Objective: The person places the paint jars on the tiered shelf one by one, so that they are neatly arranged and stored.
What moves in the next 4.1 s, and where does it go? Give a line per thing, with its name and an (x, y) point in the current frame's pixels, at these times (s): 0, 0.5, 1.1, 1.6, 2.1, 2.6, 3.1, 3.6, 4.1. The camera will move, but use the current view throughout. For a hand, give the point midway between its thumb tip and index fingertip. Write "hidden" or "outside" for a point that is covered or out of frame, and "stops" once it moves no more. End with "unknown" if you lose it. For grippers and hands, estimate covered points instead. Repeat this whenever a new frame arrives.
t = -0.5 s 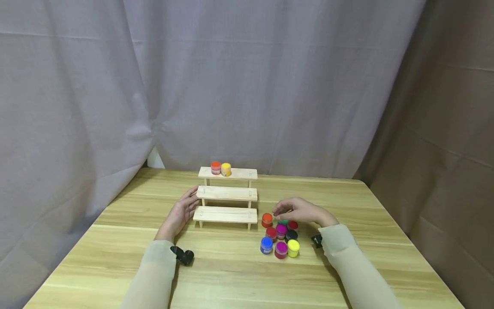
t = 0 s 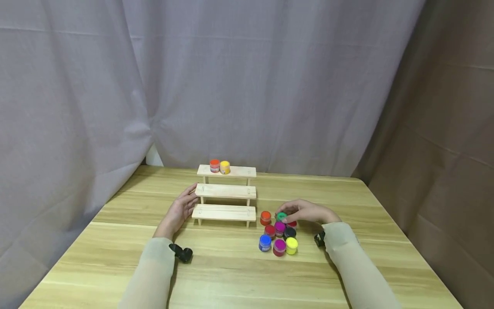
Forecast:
green paint jar: (281, 217) (280, 216) (280, 216) (280, 216) (280, 215) (279, 214) (279, 212) (280, 208) (279, 194)
right hand: (287, 217) (287, 214) (288, 214) (287, 215) (287, 214) (287, 214) (286, 211) (287, 207) (287, 191)

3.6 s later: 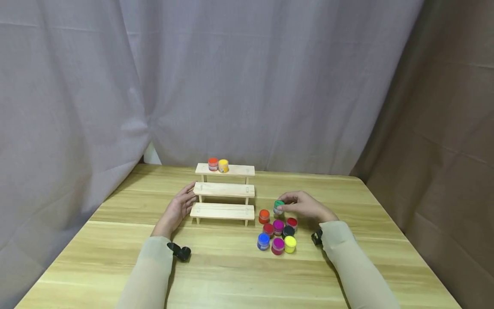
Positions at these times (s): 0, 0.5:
green paint jar: (279, 207) (278, 193)
right hand: (285, 206) (286, 190)

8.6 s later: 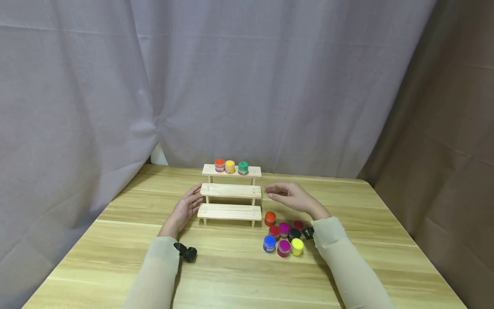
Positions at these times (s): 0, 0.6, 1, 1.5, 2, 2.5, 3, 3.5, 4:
orange paint jar: (270, 218) (270, 218) (270, 218) (270, 218) (270, 218) (271, 218) (270, 220) (271, 217) (270, 203)
right hand: (275, 192) (282, 213) (280, 212) (278, 216) (277, 216) (277, 217) (278, 217) (278, 215) (278, 201)

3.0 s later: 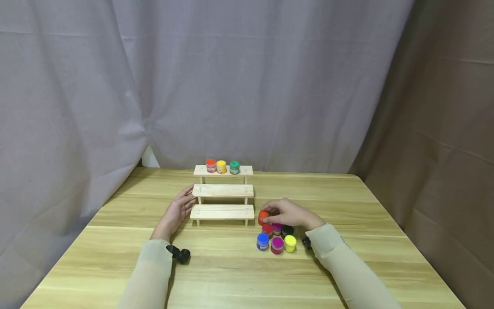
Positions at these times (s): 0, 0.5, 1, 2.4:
orange paint jar: (263, 218) (264, 215) (262, 201) (257, 180)
right hand: (270, 215) (271, 213) (270, 199) (265, 178)

